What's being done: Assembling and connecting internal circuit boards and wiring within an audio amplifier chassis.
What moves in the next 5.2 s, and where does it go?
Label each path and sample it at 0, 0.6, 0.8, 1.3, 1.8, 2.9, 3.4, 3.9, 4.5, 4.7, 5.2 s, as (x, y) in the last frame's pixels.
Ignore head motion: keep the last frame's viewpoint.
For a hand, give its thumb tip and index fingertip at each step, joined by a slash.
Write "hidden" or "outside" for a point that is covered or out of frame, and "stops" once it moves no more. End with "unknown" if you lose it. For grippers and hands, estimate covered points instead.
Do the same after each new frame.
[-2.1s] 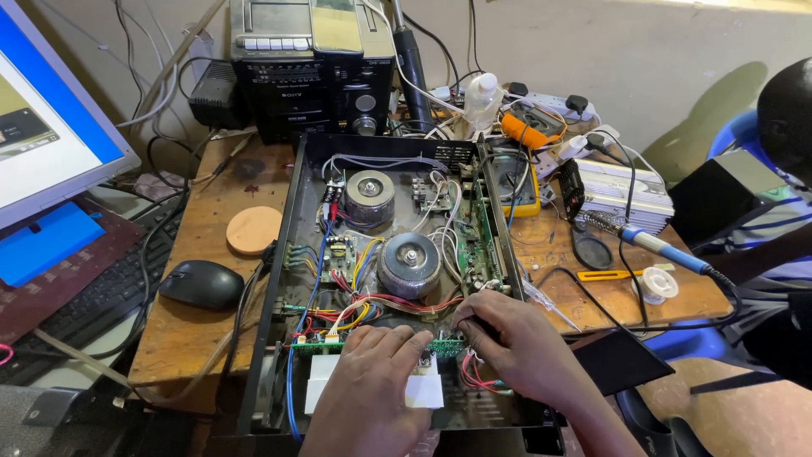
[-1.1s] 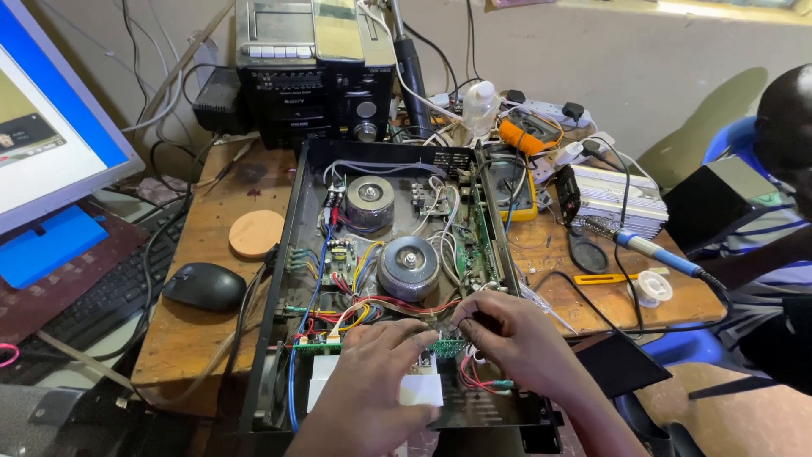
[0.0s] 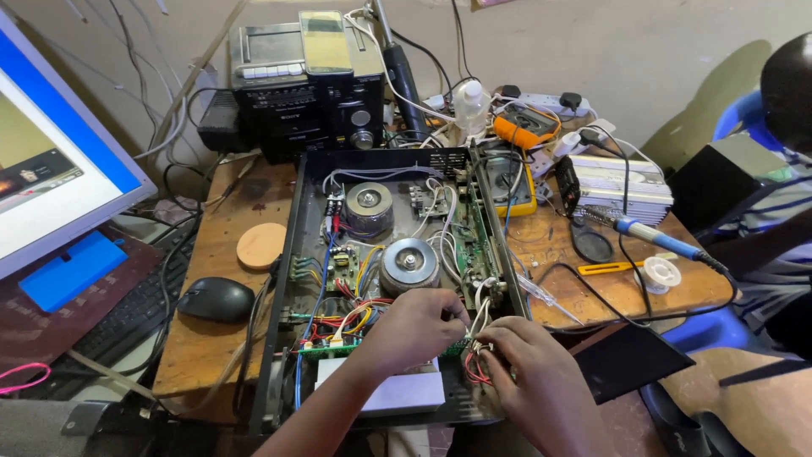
left hand: (454, 325)/(466, 332) (461, 325)/(474, 332) (458, 324)/(471, 334) (453, 321)/(471, 334) (456, 324)/(472, 333) (460, 325)/(473, 335) (457, 326)/(469, 334) (457, 349)/(465, 340) (370, 359)/(371, 335) (344, 392)/(334, 339) (391, 409)/(362, 332)
right hand: (484, 356)/(477, 339) (471, 351)/(478, 349) (472, 350)/(476, 348) (471, 350)/(477, 350) (473, 350)/(477, 351) (472, 349)/(477, 351) (473, 349)/(478, 352) (474, 348)/(473, 343) (490, 353)/(479, 349) (516, 374)/(499, 384) (559, 400)/(533, 395)

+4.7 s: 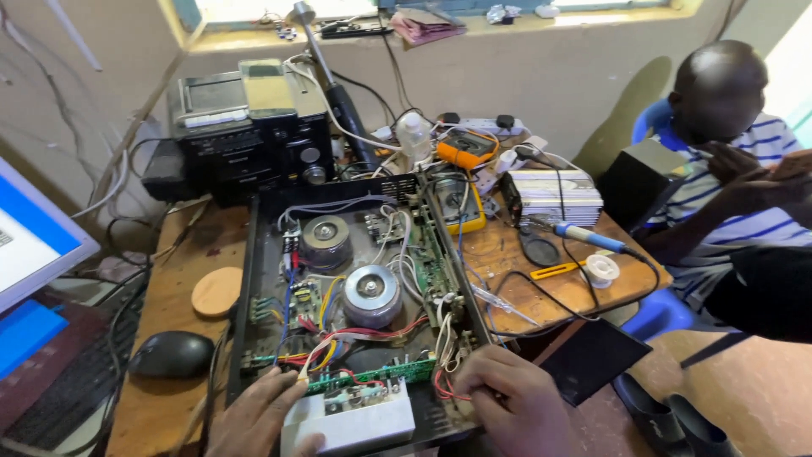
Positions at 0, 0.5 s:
left hand: (317, 434)/(302, 380) (366, 442)/(329, 367)
right hand: (479, 385)/(463, 397) (523, 403)/(498, 403)

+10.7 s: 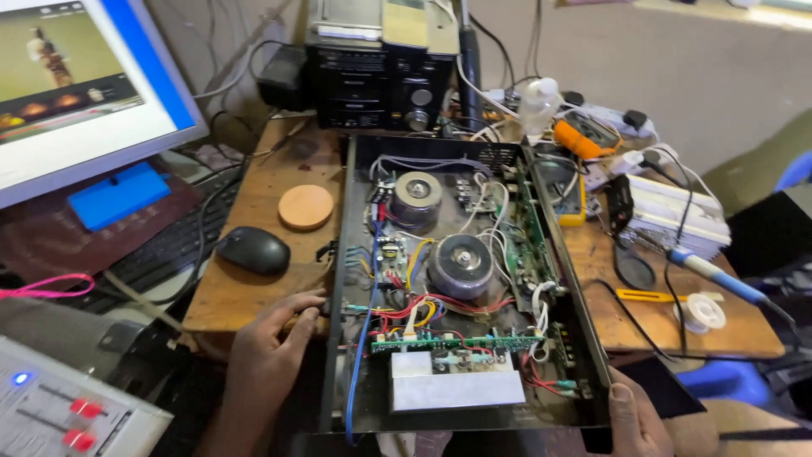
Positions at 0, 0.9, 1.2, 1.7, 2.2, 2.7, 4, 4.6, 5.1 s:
black power cord with plug: (294, 324) (276, 294) stops
left hand: (312, 315)/(322, 305) (330, 354)/(323, 297) (318, 345)/(315, 289) (301, 341)/(306, 316) (293, 341)/(297, 318) (299, 344)/(302, 318) (305, 347)/(310, 318) (292, 342)/(297, 323) (286, 328)/(295, 318)
right hand: (620, 381)/(598, 366) (568, 386)/(572, 359) (558, 385)/(562, 360) (549, 386)/(561, 362) (549, 389)/(563, 359) (552, 390)/(555, 357) (604, 236)/(577, 235) (549, 357)/(558, 307) (547, 395)/(554, 371)

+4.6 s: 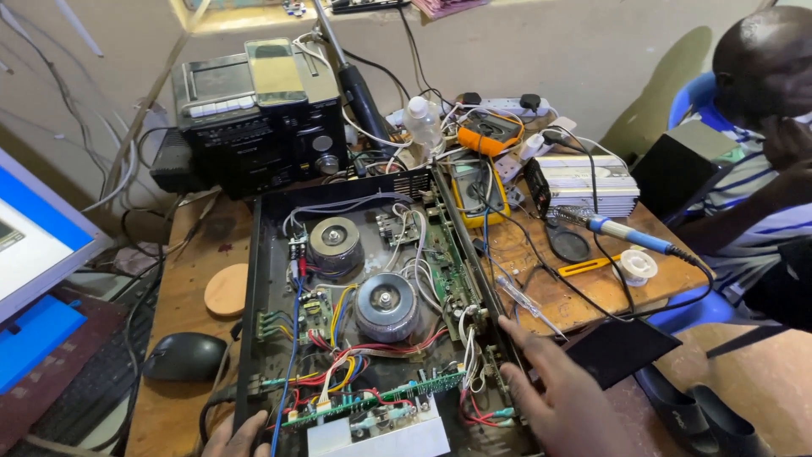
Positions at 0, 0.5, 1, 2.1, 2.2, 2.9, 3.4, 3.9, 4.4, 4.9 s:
left hand: (261, 432)/(263, 409) (254, 418)/(263, 402) (263, 434)/(263, 407) (266, 447)/(263, 407) (264, 449)/(261, 408) (267, 448)/(263, 407) (266, 447)/(261, 407) (267, 446)/(262, 409) (262, 444)/(257, 410) (345, 456)/(357, 431)
right hand: (506, 374)/(501, 319) (518, 408)/(521, 378) (521, 411)/(511, 387) (525, 404)/(511, 386) (525, 405)/(511, 384) (523, 403)/(510, 390) (524, 407)/(516, 376) (524, 403)/(517, 374) (524, 406)/(516, 378) (525, 405)/(525, 374)

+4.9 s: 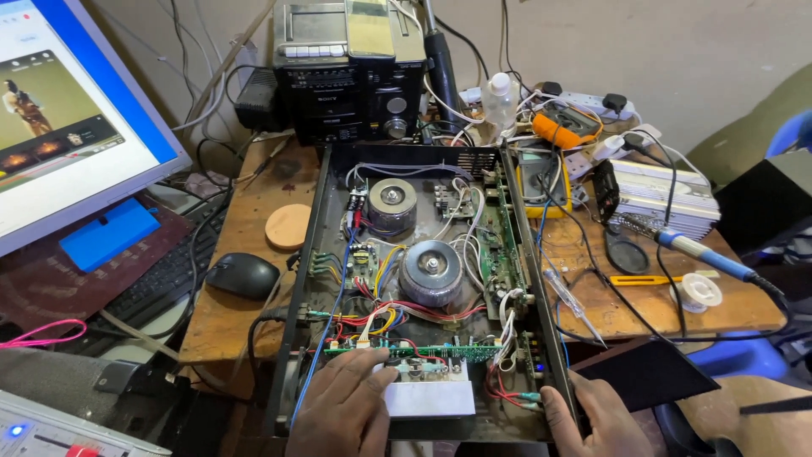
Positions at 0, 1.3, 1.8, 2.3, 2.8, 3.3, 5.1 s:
right hand: (552, 395)/(557, 367) (443, 401)/(429, 378) (440, 400)/(426, 375) stops

